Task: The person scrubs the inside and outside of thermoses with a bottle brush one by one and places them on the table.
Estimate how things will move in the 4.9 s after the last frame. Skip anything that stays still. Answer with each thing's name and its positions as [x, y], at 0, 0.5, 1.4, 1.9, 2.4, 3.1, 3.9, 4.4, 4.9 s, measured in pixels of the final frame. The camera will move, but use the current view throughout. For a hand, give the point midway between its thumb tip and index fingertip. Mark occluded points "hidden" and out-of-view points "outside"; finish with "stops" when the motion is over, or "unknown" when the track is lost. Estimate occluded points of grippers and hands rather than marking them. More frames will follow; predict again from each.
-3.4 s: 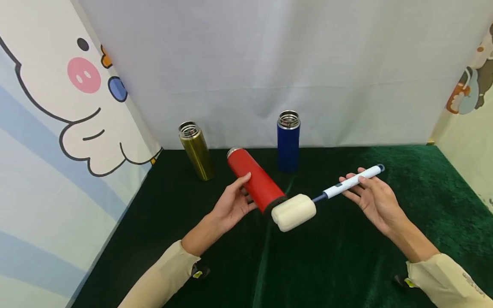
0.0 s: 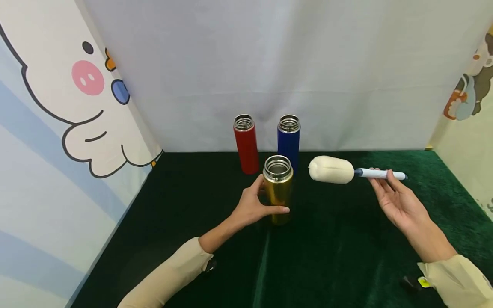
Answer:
gold thermos: [279, 190] [292, 189] [291, 188] [291, 187] [291, 187] [291, 186] [280, 184] [279, 186] [273, 189]
sponge bottle brush with pale blue handle: [359, 172] [357, 129] [307, 119] [307, 137] [305, 139] [301, 157] [311, 167] stops
left hand: [274, 189] [287, 186] [288, 185] [287, 183] [287, 184] [288, 191] [268, 194] [265, 194] [261, 197]
right hand: [376, 166] [383, 107] [299, 100] [302, 115] [299, 120] [295, 152] [315, 154] [329, 151] [326, 154]

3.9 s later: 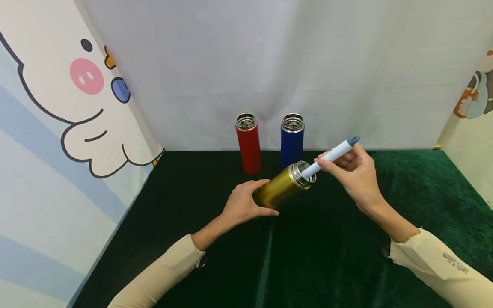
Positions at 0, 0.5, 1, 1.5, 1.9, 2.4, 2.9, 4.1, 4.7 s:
gold thermos: [283, 186] [282, 188] [275, 190] [277, 193] [277, 191] [276, 191] [274, 190] stops
sponge bottle brush with pale blue handle: [316, 168] [320, 168] [320, 169] [308, 177] [320, 169] [309, 180] [341, 161] [306, 179] [301, 178]
left hand: [270, 195] [268, 195] [263, 197] [263, 199] [263, 198] stops
right hand: [320, 155] [335, 152] [331, 154] [312, 166] [334, 154] [309, 173] [357, 144] [314, 166] [304, 168]

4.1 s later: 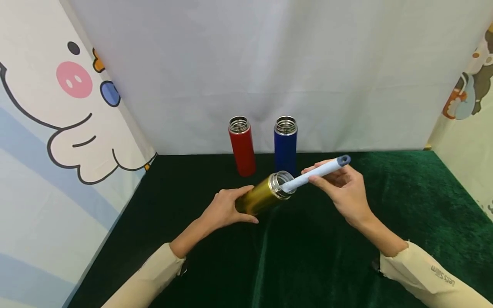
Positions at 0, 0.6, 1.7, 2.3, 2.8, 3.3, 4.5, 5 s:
sponge bottle brush with pale blue handle: [299, 181] [295, 181] [298, 184] [338, 162] [303, 182] [346, 161] [325, 165] [295, 181]
right hand: [307, 169] [297, 171] [297, 174] [354, 145] [310, 171] [362, 141] [341, 149] [302, 169]

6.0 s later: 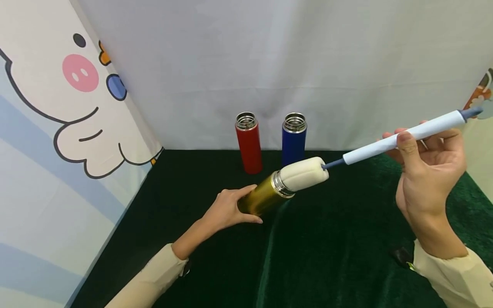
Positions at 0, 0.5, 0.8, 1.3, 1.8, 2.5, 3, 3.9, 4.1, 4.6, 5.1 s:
gold thermos: [267, 193] [269, 194] [272, 197] [269, 187] [273, 196] [272, 189] [279, 199] [267, 191] [271, 195] stops
sponge bottle brush with pale blue handle: [373, 149] [375, 143] [371, 143] [377, 163] [374, 153] [378, 171] [369, 148] [395, 158] [377, 155] [343, 178] [337, 209]
left hand: [256, 200] [256, 201] [258, 203] [257, 198] [259, 202] [259, 199] [262, 204] [264, 200] [266, 193] stops
right hand: [397, 131] [399, 128] [395, 131] [395, 142] [395, 139] [397, 149] [390, 137] [407, 148] [402, 147] [369, 170] [353, 182]

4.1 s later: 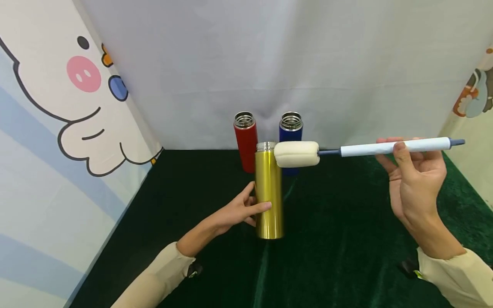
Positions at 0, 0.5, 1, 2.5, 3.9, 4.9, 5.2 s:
gold thermos: [269, 191] [270, 187] [270, 189] [270, 193] [268, 188] [274, 197] [275, 201]
sponge bottle brush with pale blue handle: [368, 150] [337, 173] [332, 204] [325, 200] [326, 196] [319, 182] [318, 175]
right hand: [391, 142] [362, 166] [347, 178] [337, 175] [339, 173] [334, 166] [335, 165]

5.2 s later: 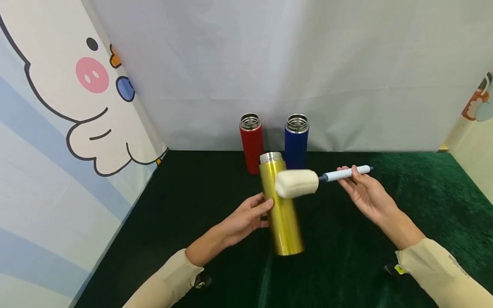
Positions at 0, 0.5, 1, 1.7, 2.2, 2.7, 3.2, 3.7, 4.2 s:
gold thermos: [280, 204] [280, 204] [267, 190] [273, 196] [289, 210] [276, 192] [279, 193] [279, 197] [278, 192]
sponge bottle brush with pale blue handle: [324, 178] [324, 178] [329, 203] [331, 195] [329, 166] [337, 198] [329, 185] [327, 182] [331, 191]
left hand: [271, 195] [273, 196] [261, 182] [264, 190] [278, 200] [271, 188] stops
right hand: [342, 168] [342, 166] [340, 178] [343, 178] [345, 165] [346, 175] [346, 171] stops

